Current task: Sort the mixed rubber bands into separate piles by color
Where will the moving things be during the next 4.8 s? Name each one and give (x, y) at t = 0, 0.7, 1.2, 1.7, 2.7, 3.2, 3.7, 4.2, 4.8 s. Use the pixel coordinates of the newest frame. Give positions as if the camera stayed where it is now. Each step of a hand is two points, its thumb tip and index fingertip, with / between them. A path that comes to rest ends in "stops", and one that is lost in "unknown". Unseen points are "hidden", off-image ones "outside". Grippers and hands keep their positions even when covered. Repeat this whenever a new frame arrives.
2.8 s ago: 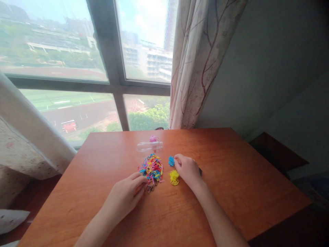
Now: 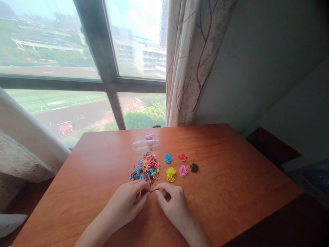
black rubber band: (152, 191) (194, 167) hidden hidden hidden hidden hidden hidden hidden
black rubber band: hidden hidden hidden hidden (149, 186) (149, 187) (165, 172) (195, 167) hidden
left hand: (146, 193)/(148, 198) (145, 189)/(149, 194) (144, 189)/(149, 192) (140, 188)/(144, 190) (140, 189)/(144, 191) (142, 188)/(147, 190) (161, 175)/(164, 178) (197, 166)/(196, 163) (164, 158)/(165, 160)
right hand: (158, 193)/(154, 193) (195, 167)/(194, 169) (200, 168)/(199, 169) (177, 176)/(174, 177) (157, 189)/(152, 188) (156, 190)/(152, 186) (155, 189)/(154, 190) unknown

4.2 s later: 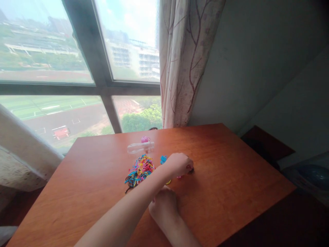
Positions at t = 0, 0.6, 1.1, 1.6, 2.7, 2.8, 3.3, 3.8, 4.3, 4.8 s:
pink rubber band: hidden hidden (146, 184) (147, 184) (154, 184) (165, 177) (181, 174) hidden hidden hidden
left hand: (193, 167)/(192, 164) (159, 161)/(161, 162) (135, 190)/(137, 194) (137, 192)/(138, 197) (138, 194)/(140, 198) (137, 195)/(140, 199) (136, 194)/(140, 197) (143, 193)/(144, 194) (136, 193)/(137, 196) (136, 187)/(136, 190)

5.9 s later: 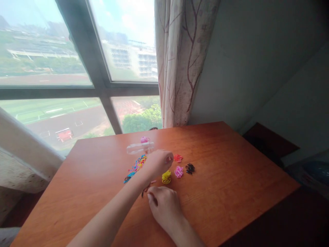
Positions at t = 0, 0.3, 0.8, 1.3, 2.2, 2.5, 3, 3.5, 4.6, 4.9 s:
red rubber band: (172, 160) (178, 156) hidden hidden hidden hidden hidden hidden hidden hidden
black rubber band: (143, 193) (143, 193) (143, 193) (143, 194) (191, 170) (190, 171) hidden hidden hidden hidden
pink rubber band: hidden hidden hidden hidden hidden hidden (147, 185) (147, 184) (155, 175) (180, 170)
left hand: (169, 162)/(171, 164) (175, 157)/(177, 157) (147, 170)/(148, 170) (137, 178)/(139, 179) (141, 183)/(144, 186) (141, 184)/(144, 186) (140, 184)/(144, 187) (144, 186)/(147, 187) (158, 177)/(158, 180) (180, 170)/(180, 169)
right hand: (154, 195)/(150, 198) (153, 196)/(149, 198) (153, 195)/(150, 197) (146, 199)/(145, 199) (194, 170)/(194, 173) (194, 171)/(193, 173) (178, 177)/(176, 179) (156, 191)/(152, 192) (155, 194)/(152, 197) (155, 195)/(154, 199)

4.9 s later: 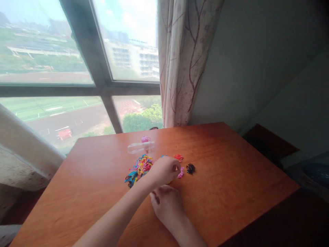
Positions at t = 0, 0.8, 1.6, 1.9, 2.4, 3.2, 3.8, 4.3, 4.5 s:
black rubber band: hidden hidden (148, 188) (147, 188) (180, 170) hidden hidden hidden hidden
left hand: (181, 169)/(180, 169) (148, 168)/(148, 171) (138, 175)/(139, 179) (139, 177)/(140, 179) (140, 178)/(141, 182) (136, 176)/(137, 180) (128, 179)/(130, 180) (127, 177)/(130, 174) (127, 176)/(129, 170)
right hand: (155, 194)/(154, 199) (156, 193)/(152, 195) (154, 190)/(151, 190) (155, 190)/(152, 192) (181, 172)/(180, 174) (183, 172)/(182, 173) (154, 194)/(152, 198) stops

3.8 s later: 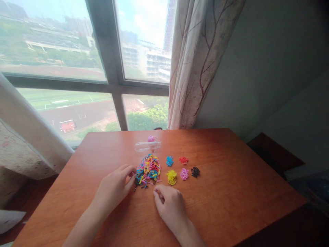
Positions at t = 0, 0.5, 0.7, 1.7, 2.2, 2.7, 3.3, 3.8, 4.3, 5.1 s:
blue rubber band: hidden hidden hidden (140, 177) (151, 189) (151, 186) (151, 186) (150, 187) (150, 188) (156, 183)
blue rubber band: hidden hidden hidden hidden hidden hidden (143, 173) (168, 157) (171, 158) hidden
left hand: (134, 176)/(135, 177) (133, 174)/(135, 171) (132, 173)/(135, 168) (139, 176)/(139, 178) (145, 188)/(151, 190) (142, 181)/(144, 183) (145, 176)/(146, 178) (163, 158)/(164, 161) (166, 156)/(167, 159) (139, 183)/(142, 184)
right hand: (158, 193)/(156, 197) (160, 195)/(157, 198) (159, 194)/(157, 197) (158, 193)/(155, 195) (157, 191)/(153, 191) (157, 190)/(153, 190) (156, 190)/(153, 189) (156, 191)/(152, 191) (155, 192)/(152, 192) (160, 184)/(157, 184)

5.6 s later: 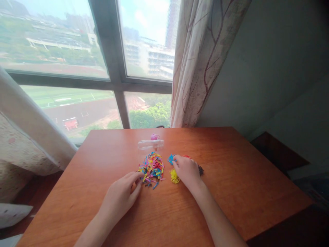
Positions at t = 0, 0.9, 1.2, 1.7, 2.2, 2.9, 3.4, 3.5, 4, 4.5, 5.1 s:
pink rubber band: hidden hidden hidden hidden hidden (151, 175) (152, 176) (149, 177) (156, 186) (190, 173) (189, 172)
left hand: (140, 182)/(145, 179) (140, 182)/(144, 180) (140, 184)/(143, 185) (142, 187)/(148, 186) (142, 186)/(146, 186) (141, 186)/(146, 187) (142, 183)/(146, 179) (144, 184)/(148, 177) (147, 188)/(150, 189) (146, 188)/(150, 191) (145, 187)/(149, 188)
right hand: (175, 162)/(175, 163) (174, 162)/(175, 164) (167, 176)/(164, 178) (161, 190)/(157, 193) (164, 186)/(160, 183) (154, 178)/(152, 179) (155, 176)/(151, 179) (154, 177)/(149, 179) (162, 186)/(158, 189) (194, 174)/(190, 175) (193, 172)/(189, 172)

